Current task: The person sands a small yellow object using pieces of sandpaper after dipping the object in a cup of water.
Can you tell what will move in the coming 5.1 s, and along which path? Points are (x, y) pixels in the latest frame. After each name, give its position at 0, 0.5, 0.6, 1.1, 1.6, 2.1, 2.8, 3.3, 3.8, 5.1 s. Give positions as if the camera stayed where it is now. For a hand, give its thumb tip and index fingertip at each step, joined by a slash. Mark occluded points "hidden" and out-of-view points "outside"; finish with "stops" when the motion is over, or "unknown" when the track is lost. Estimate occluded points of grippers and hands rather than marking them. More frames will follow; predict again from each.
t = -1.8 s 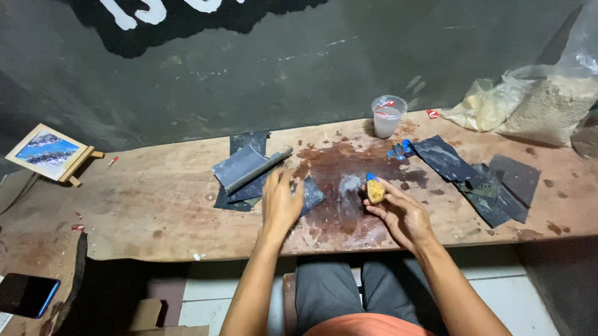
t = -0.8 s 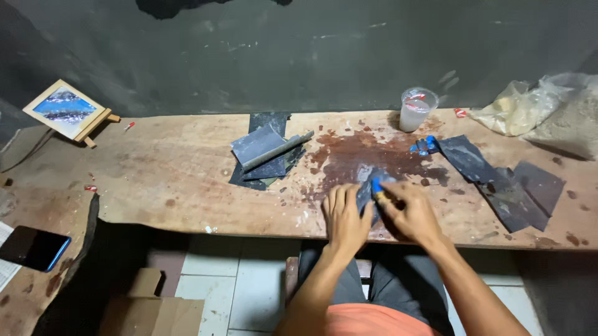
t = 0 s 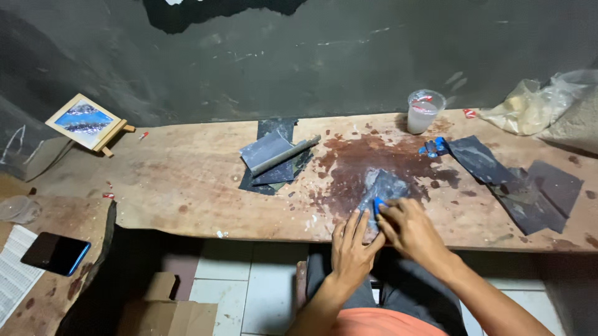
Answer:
small yellow object with blue tip: (380, 207) (378, 208) (375, 210) (402, 178) (435, 177) (433, 181) (459, 177) (497, 173) (489, 174) (481, 180)
small dark gray sandpaper piece: (380, 197) (379, 197) (379, 198) (378, 202) (378, 197) (298, 184) (300, 187) (300, 187) (300, 187) (298, 180)
left hand: (374, 238)/(382, 230) (371, 239)/(383, 231) (373, 239)/(383, 233) (380, 245)/(382, 232) (370, 221)/(368, 224) (307, 197)/(301, 190) (454, 209)/(421, 181) (431, 179)/(397, 157) (425, 193)/(391, 168) (302, 196)/(303, 190)
right hand: (378, 218)/(380, 207) (380, 216)/(379, 201) (377, 223)/(375, 208) (401, 185)/(400, 174) (437, 186)/(437, 175) (433, 192)/(439, 175) (459, 187)/(463, 175) (501, 183)/(506, 174) (493, 185)/(497, 175) (486, 191)/(490, 179)

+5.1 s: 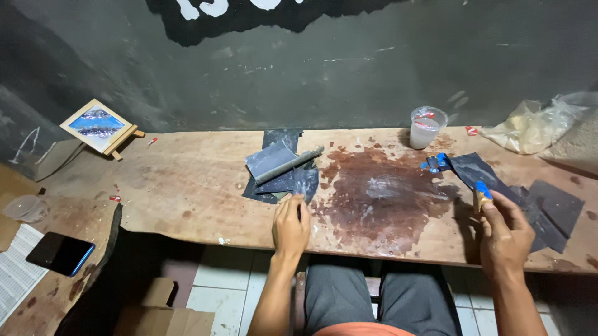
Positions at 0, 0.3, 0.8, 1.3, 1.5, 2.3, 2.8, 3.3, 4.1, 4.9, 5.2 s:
small yellow object with blue tip: (483, 194) (482, 193) (408, 207) (394, 212) (388, 216) (401, 182) (402, 210) (444, 201) (447, 170) (388, 219) (385, 193)
small dark gray sandpaper piece: (303, 189) (400, 216) (389, 221) (386, 211) (387, 209) (386, 211) (386, 213) (390, 207) (391, 215) (387, 211) (385, 218)
left hand: (306, 205)/(308, 199) (384, 232)/(385, 230) (381, 240)/(380, 240) (393, 261)/(385, 239) (390, 274)/(387, 241) (375, 247)/(392, 241) (379, 249)/(392, 238) (390, 235)/(389, 231) (404, 264)/(395, 233) (390, 274)/(398, 242) (380, 256)/(398, 240)
right hand: (488, 205)/(492, 194) (485, 203)/(490, 192) (410, 215)/(409, 201) (395, 221)/(392, 204) (390, 232)/(385, 214) (404, 194)/(402, 179) (408, 219)/(402, 205) (450, 214)/(444, 195) (448, 190)/(447, 165) (393, 230)/(385, 211) (389, 200)/(386, 185)

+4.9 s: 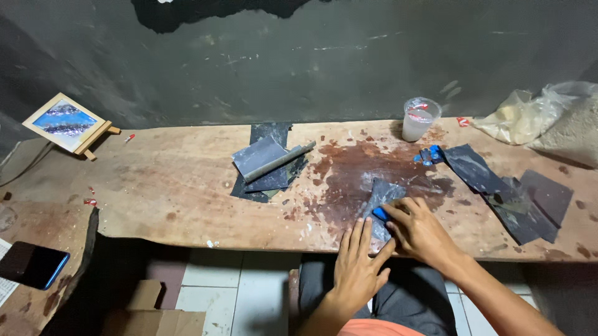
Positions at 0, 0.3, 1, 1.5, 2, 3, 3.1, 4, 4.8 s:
small yellow object with blue tip: (383, 216) (380, 188) (383, 193) (385, 212) (382, 194) (384, 196) (384, 191) (386, 216) (387, 203)
small dark gray sandpaper piece: (382, 207) (381, 214) (381, 191) (382, 202) (378, 210) (382, 213) (382, 213) (385, 205) (380, 212)
left hand: (387, 271)/(394, 240) (377, 254)/(395, 238) (376, 248)/(388, 232) (382, 243)/(389, 228) (376, 247)/(392, 232) (376, 250)/(396, 239) stops
right hand: (389, 226)/(380, 207) (384, 195)/(380, 180) (386, 201)/(383, 186) (388, 221)/(385, 205) (385, 204)/(383, 188) (383, 205)/(385, 190) (383, 199)/(386, 185) (381, 222)/(391, 204) (381, 213)/(390, 197)

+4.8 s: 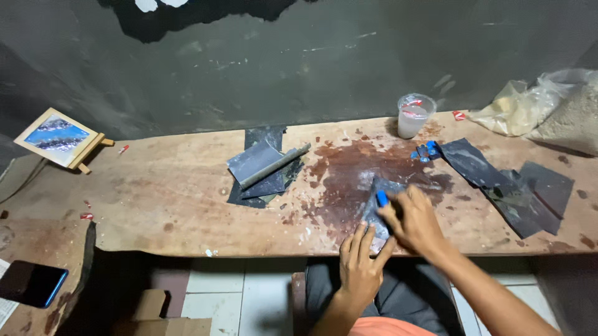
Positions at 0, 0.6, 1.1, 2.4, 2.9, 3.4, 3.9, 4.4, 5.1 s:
small yellow object with blue tip: (384, 201) (385, 215) (386, 218) (379, 212) (378, 192) (379, 226) (382, 192) (386, 180) (388, 183)
right hand: (379, 211)/(388, 194) (383, 227)/(389, 207) (385, 227)/(389, 208) (381, 218)/(382, 202) (376, 203)/(379, 187) (390, 246)/(378, 219) (388, 207)/(385, 186) (387, 191)/(388, 174) (389, 189)/(390, 174)

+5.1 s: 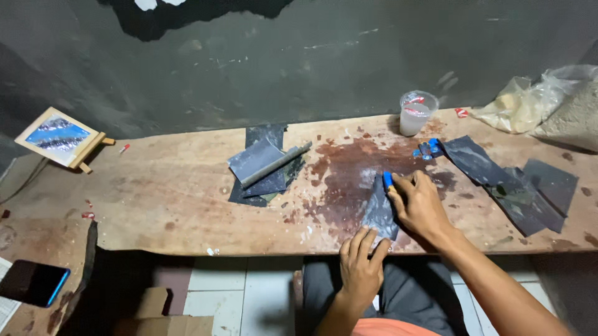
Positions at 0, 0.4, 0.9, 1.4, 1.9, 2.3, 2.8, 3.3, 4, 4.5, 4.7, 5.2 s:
small yellow object with blue tip: (390, 183) (416, 187) (405, 195) (419, 161) (416, 102) (416, 102) (416, 101) (416, 101) (409, 162) (388, 197) (385, 198) (382, 217)
right hand: (391, 190)/(391, 175) (429, 193)/(417, 184) (406, 209)/(398, 191) (426, 158)/(412, 153) (415, 99)/(417, 94) (404, 102)/(421, 101) (424, 105)/(418, 117) (420, 100)/(412, 96) (427, 157)/(411, 154) (403, 210)/(393, 194) (386, 212)/(387, 190) (386, 227)/(384, 210)

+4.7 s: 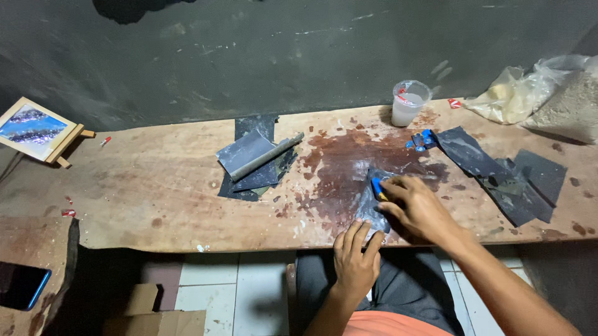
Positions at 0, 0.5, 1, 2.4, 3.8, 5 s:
small yellow object with blue tip: (379, 190) (376, 210) (379, 210) (377, 215) (380, 201) (334, 194)
small dark gray sandpaper piece: (373, 203) (377, 196) (376, 198) (380, 196) (383, 183) (376, 199)
left hand: (377, 244)/(382, 234) (378, 241)/(382, 232) (378, 242)/(381, 234) (373, 241)/(376, 226) (370, 188)/(378, 180) (330, 191)/(332, 178)
right hand: (381, 205)/(381, 182) (381, 220)/(379, 203) (384, 220)/(381, 202) (381, 224)/(377, 206) (392, 199)/(378, 187) (388, 185)/(390, 171)

